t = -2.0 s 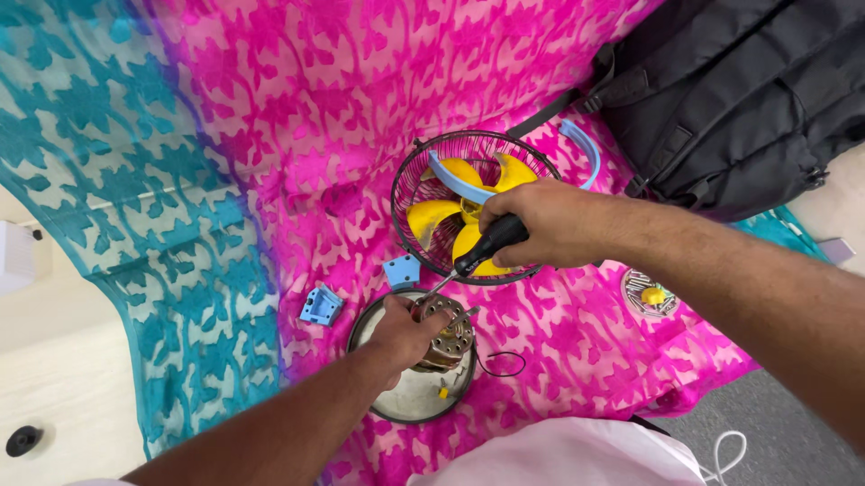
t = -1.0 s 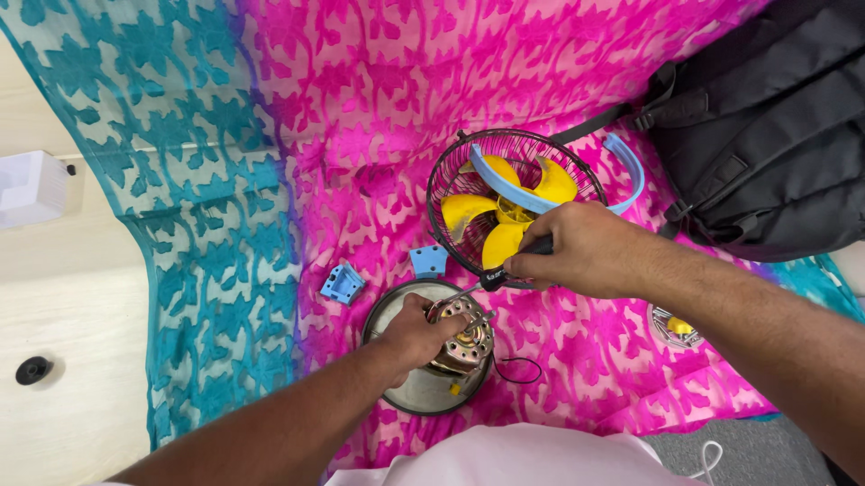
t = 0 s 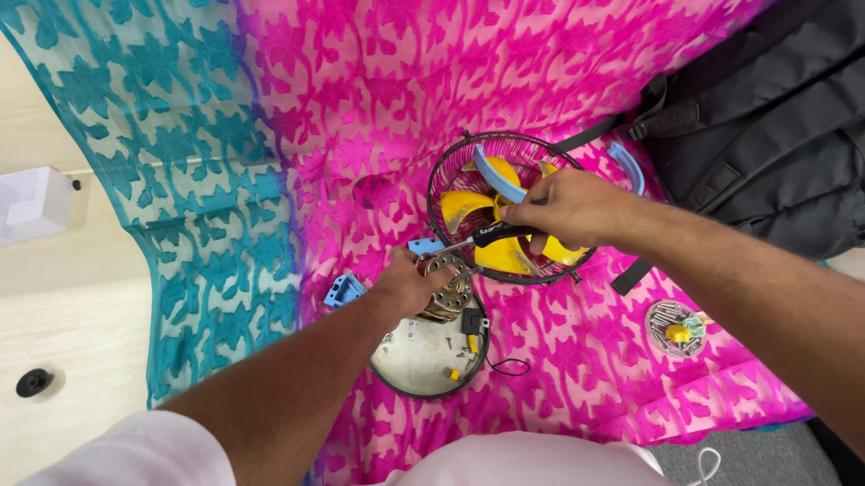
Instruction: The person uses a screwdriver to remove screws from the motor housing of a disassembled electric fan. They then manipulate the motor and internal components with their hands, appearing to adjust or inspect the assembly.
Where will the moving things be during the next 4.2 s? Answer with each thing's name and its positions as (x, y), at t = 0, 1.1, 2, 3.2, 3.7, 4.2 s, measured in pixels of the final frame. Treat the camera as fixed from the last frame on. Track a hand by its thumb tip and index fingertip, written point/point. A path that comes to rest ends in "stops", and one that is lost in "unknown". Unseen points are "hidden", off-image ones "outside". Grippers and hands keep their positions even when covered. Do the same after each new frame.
black-handled screwdriver: (489, 235) (534, 279) (523, 310) (510, 313) (510, 313) hidden
metal fan motor: (443, 288) (415, 305) (393, 281) (401, 275) (408, 280) (411, 307)
long silver screw: hidden hidden hidden hidden (467, 315) (455, 266)
left hand: (454, 273)/(416, 262) (416, 304)/(414, 301) (387, 282)/(391, 283) (413, 280)/(412, 284) (415, 290)/(414, 292) (419, 328)/(384, 300)
right hand: (505, 218)/(524, 234) (558, 295)/(562, 273) (555, 336)/(559, 304) (437, 346)/(434, 341) (478, 328)/(467, 309) (458, 277)/(455, 265)

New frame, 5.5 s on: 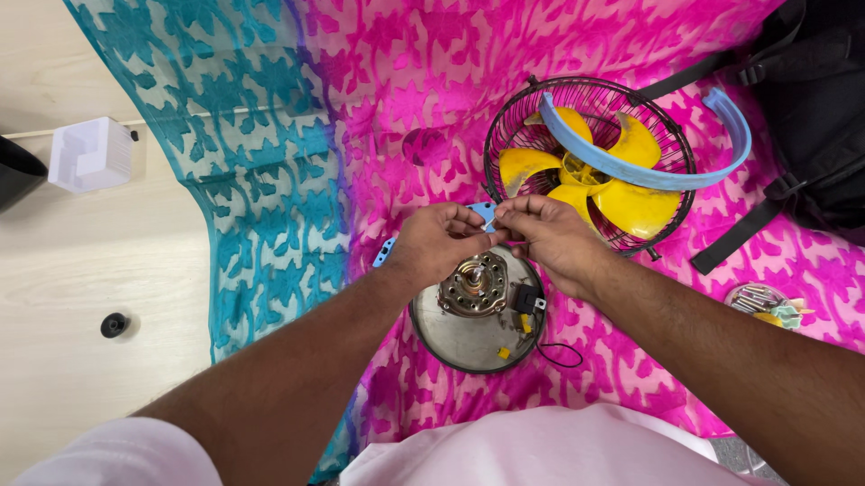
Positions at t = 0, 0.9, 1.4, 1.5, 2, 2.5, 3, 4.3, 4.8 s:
long silver screw: (493, 224) (482, 222) (484, 220) (484, 220) (458, 243) (486, 249) (473, 259) hidden hidden
left hand: (491, 242)/(477, 232) (469, 212)/(460, 239) (456, 209)/(457, 241) (436, 204)/(439, 218) (435, 250)/(435, 261) (459, 256)/(462, 256) (461, 264)/(462, 266) (467, 268)/(470, 272) (453, 281)/(466, 273)
right hand: (507, 217)/(501, 216) (496, 227)/(489, 219) (497, 229)/(494, 220) (499, 229)/(497, 219) (475, 248)/(472, 243) (501, 253)/(499, 246) (485, 257)/(483, 249) (499, 287)/(507, 290) (497, 290)/(504, 292)

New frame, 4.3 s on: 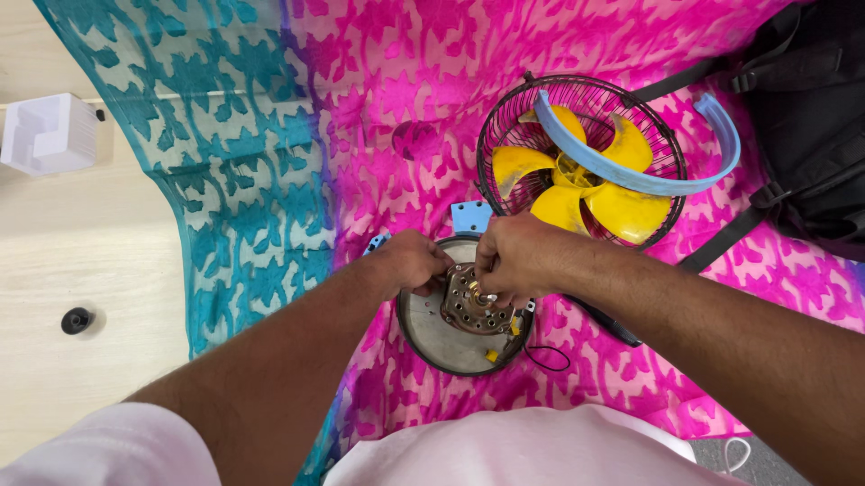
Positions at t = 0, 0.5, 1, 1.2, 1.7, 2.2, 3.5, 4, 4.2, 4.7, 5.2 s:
metal fan motor: (474, 300) (481, 298) (479, 303) (483, 303) (504, 296) (488, 279) (508, 269) (504, 271) (504, 270) (511, 271) (512, 269)
left hand: (449, 265)/(452, 268) (435, 278)/(448, 270) (425, 287)/(440, 276) (434, 284)/(442, 273) (451, 269)/(458, 276) (432, 248)/(429, 246) (457, 230)/(454, 233) (466, 233)/(447, 236) (463, 226)/(446, 234) (466, 221)/(461, 235) (473, 234)/(443, 230)
right hand: (484, 287)/(492, 290) (482, 289)/(488, 291) (494, 296)/(495, 289) (503, 297)/(503, 291) (534, 299)/(528, 291) (520, 302)/(524, 296) (491, 297)/(510, 250) (489, 300)/(507, 254) stops

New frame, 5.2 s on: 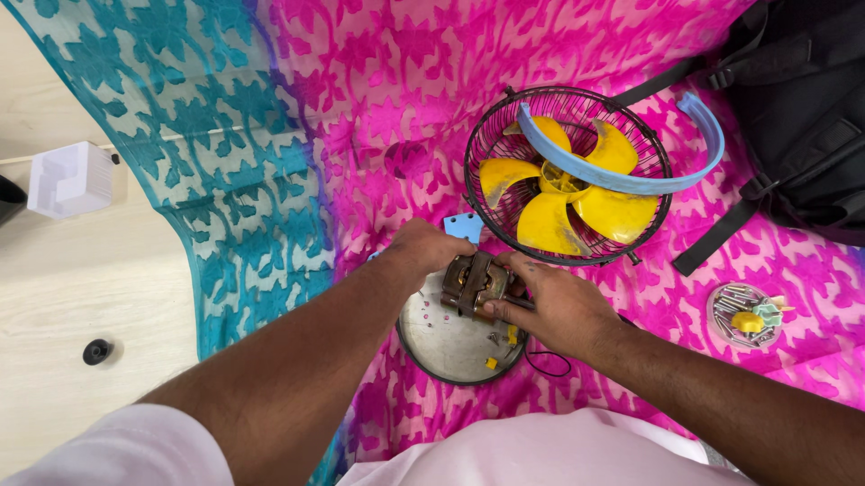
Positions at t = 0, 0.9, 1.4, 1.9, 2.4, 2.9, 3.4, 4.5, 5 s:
left hand: (472, 249)/(444, 247) (470, 253)/(452, 256) (472, 250)/(450, 259) (466, 255)/(462, 255) (464, 258)/(452, 238) (465, 258)/(452, 248) (461, 261)/(458, 249) (471, 255)/(455, 258) (464, 257)/(459, 259)

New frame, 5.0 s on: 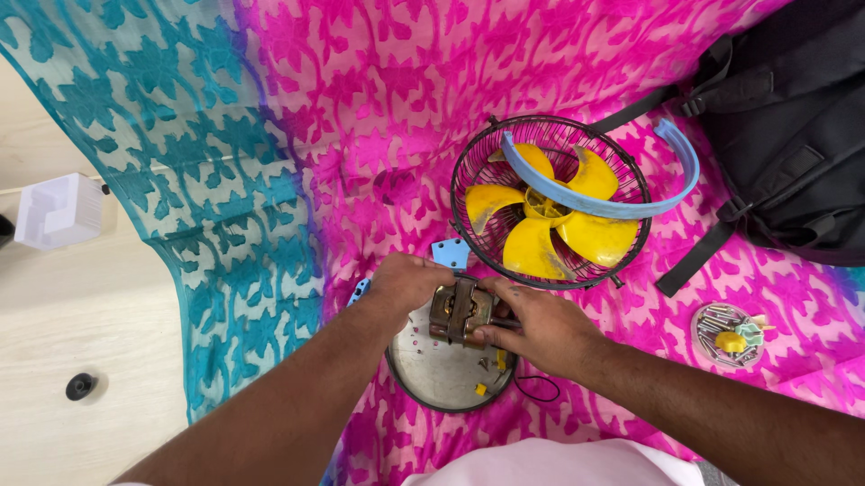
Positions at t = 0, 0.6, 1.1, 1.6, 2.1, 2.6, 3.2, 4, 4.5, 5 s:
left hand: (451, 277)/(447, 279) (448, 279)/(436, 283) (449, 280)/(425, 290) (447, 272)/(427, 284) (451, 280)/(432, 288) (452, 276)/(434, 289) (450, 278)/(445, 280) (448, 278)/(446, 269) (450, 268)/(453, 272) (451, 271)/(449, 279)

